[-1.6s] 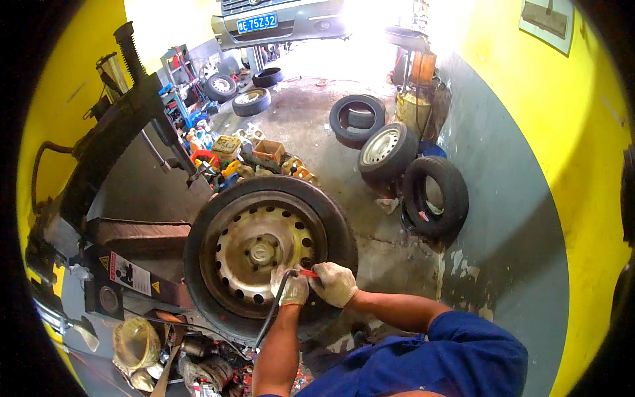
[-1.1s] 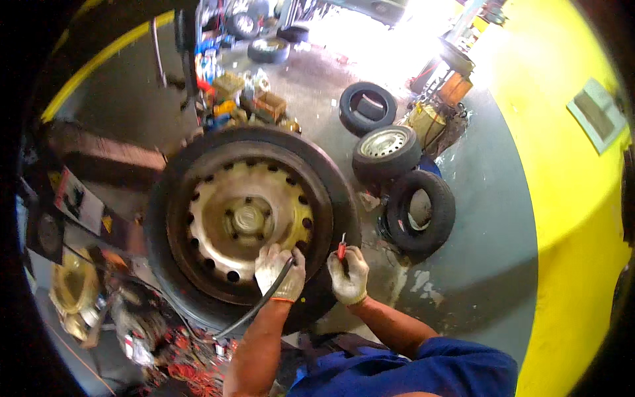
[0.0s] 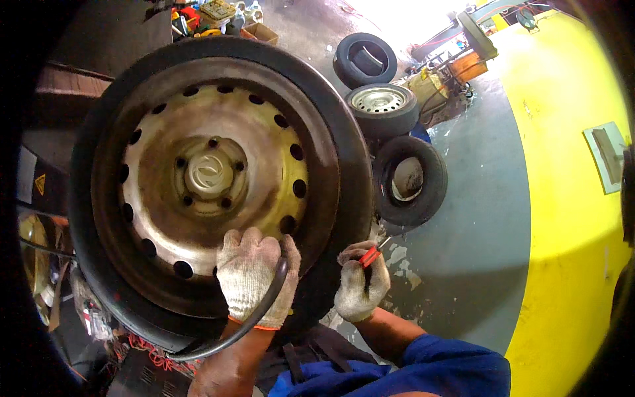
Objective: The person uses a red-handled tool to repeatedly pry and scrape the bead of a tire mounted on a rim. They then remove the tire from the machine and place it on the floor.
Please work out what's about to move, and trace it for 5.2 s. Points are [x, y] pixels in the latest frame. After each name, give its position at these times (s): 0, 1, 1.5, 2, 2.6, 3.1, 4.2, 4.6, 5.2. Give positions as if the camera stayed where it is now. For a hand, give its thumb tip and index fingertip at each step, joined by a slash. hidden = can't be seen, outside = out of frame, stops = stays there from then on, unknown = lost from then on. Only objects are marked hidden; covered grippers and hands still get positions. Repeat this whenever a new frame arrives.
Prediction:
red-handled valve tool: [371, 256] [319, 236] [326, 234] [335, 239] [337, 240] [307, 240] [319, 238] [329, 236] [339, 237]
black air hose: [248, 324] [186, 261] [213, 291] [235, 307] [235, 309] [191, 295] [208, 292] [223, 300] [238, 307]
left hand: [282, 242]/[273, 257] [237, 218]/[232, 224] [273, 229]/[263, 233] [280, 238]/[272, 252] [281, 239]/[273, 252] [248, 231]/[238, 236] [271, 226]/[263, 224] [277, 230]/[268, 240] [285, 234]/[275, 246]
right hand: [347, 260]/[349, 257] [312, 253]/[324, 249] [316, 246]/[326, 245] [323, 246]/[333, 242] [324, 247]/[335, 243] [308, 256]/[323, 253] [314, 248]/[326, 249] [320, 246]/[331, 242] [328, 245]/[338, 240]

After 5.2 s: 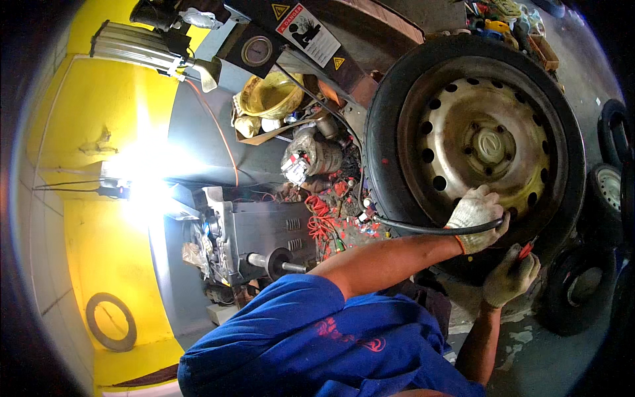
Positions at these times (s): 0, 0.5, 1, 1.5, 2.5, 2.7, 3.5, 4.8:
red-handled valve tool: [526, 249] [526, 249] [527, 248] [526, 249] [527, 248] [527, 247] [513, 230] [513, 230]
black air hose: [440, 231] [439, 230] [439, 227] [439, 227] [439, 226] [440, 225] [431, 205] [427, 197]
left hand: [504, 217]/[493, 218] [504, 217]/[492, 218] [504, 215]/[493, 217] [505, 215]/[493, 216] [506, 214]/[494, 216] [506, 213]/[494, 215] [491, 200]/[482, 200] [490, 195]/[483, 193]
right hand: [517, 248]/[524, 251] [516, 248]/[524, 250] [516, 248]/[525, 249] [517, 246]/[525, 249] [518, 246]/[525, 249] [518, 246]/[525, 249] [506, 240]/[514, 246] [507, 238]/[512, 246]

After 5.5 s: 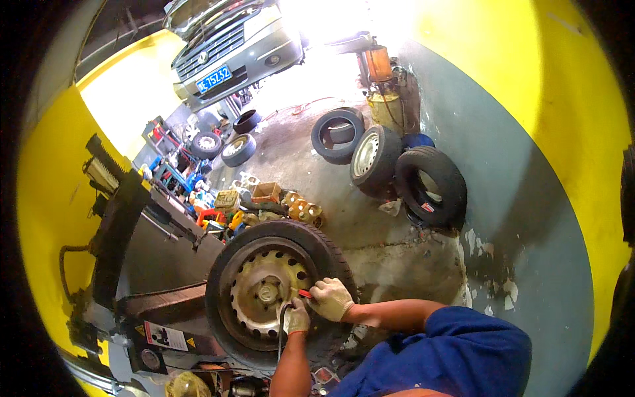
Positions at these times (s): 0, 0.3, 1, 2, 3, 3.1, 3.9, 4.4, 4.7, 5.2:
black air hose: [281, 332] [274, 332] [276, 332] [274, 334] [288, 339] [290, 339] [297, 345] [297, 342] stops
left hand: [292, 301]/[290, 304] [291, 304]/[285, 299] [293, 297]/[293, 305] [288, 303]/[289, 309] [299, 304]/[297, 306] [298, 301]/[297, 304] [302, 302]/[304, 309] stops

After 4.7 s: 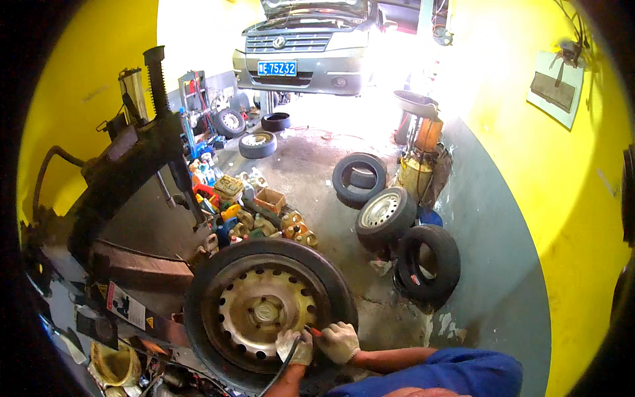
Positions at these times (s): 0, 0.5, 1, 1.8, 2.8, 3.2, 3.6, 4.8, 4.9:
red-handled valve tool: [315, 331] [312, 329] [311, 318] [332, 337] [355, 327] [353, 326] [352, 328] [326, 333] [326, 332]
black air hose: [284, 365] [279, 364] [272, 365] [275, 368] [303, 375] [305, 374] [303, 377] [282, 370] [281, 371]
right hand: [319, 339]/[326, 338] [317, 341]/[323, 334] [310, 326]/[316, 321] [329, 339]/[330, 332] [350, 326]/[351, 311] [348, 324]/[348, 310] [345, 327]/[348, 312] [329, 333]/[322, 320] [329, 334]/[323, 319]

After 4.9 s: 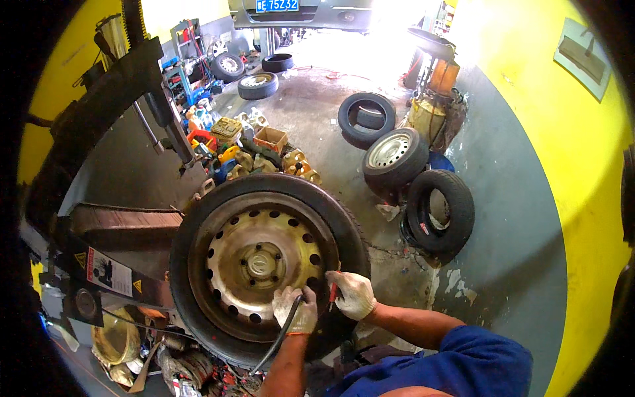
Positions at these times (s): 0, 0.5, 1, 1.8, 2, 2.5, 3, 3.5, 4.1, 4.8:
black air hose: [280, 337] [278, 334] [278, 334] [269, 327] [271, 326] [269, 330] [269, 334] [270, 332] [266, 330] [278, 326]
left hand: [305, 288]/[302, 297] [304, 286]/[300, 294] [304, 286]/[300, 293] [299, 283]/[295, 289] [299, 284]/[293, 289] [303, 290]/[291, 296] [292, 289]/[289, 298] [296, 289]/[289, 289] [286, 286]/[287, 290] [308, 282]/[302, 283]
right hand: [336, 292]/[330, 274] [334, 290]/[328, 273] [335, 289]/[328, 273] [328, 287]/[323, 274] [328, 287]/[324, 275] [324, 292]/[320, 280] [325, 289]/[322, 279] [324, 286]/[322, 274] [323, 285]/[319, 273] [452, 25]/[436, 24]

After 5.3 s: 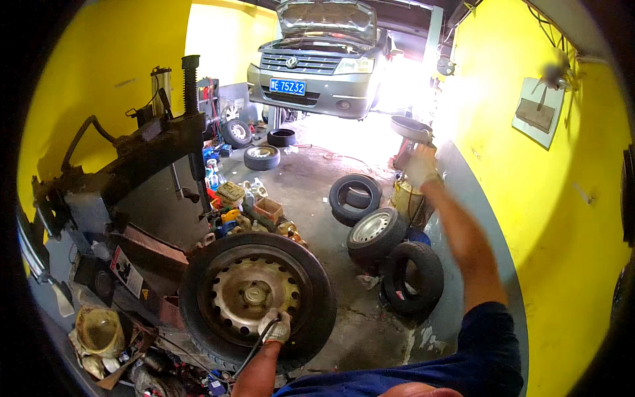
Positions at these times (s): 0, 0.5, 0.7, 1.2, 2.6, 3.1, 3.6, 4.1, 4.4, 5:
red-handled valve tool: hidden [320, 318] [321, 313] [408, 128] [311, 307] [320, 310] [321, 310] [331, 311] [328, 312] [313, 309]
black air hose: [256, 346] [257, 347] [257, 346] [253, 346] [265, 354] [269, 353] [273, 357] [282, 358] [281, 360] [257, 345]
left hand: [285, 312]/[280, 315] [285, 313]/[281, 315] [285, 312]/[281, 316] [280, 312]/[276, 316] [291, 318]/[284, 321] [294, 318]/[285, 323] [292, 318]/[285, 325] [295, 321]/[290, 328] [294, 321]/[288, 328] [279, 312]/[276, 323]
right hand: [403, 165]/[406, 163] [313, 316]/[320, 317] [314, 316]/[322, 317] [404, 137]/[406, 128] [311, 312]/[309, 301] [317, 312]/[315, 303] [318, 312]/[317, 304] [327, 313]/[327, 305] [324, 314]/[324, 307] [310, 311]/[309, 301]

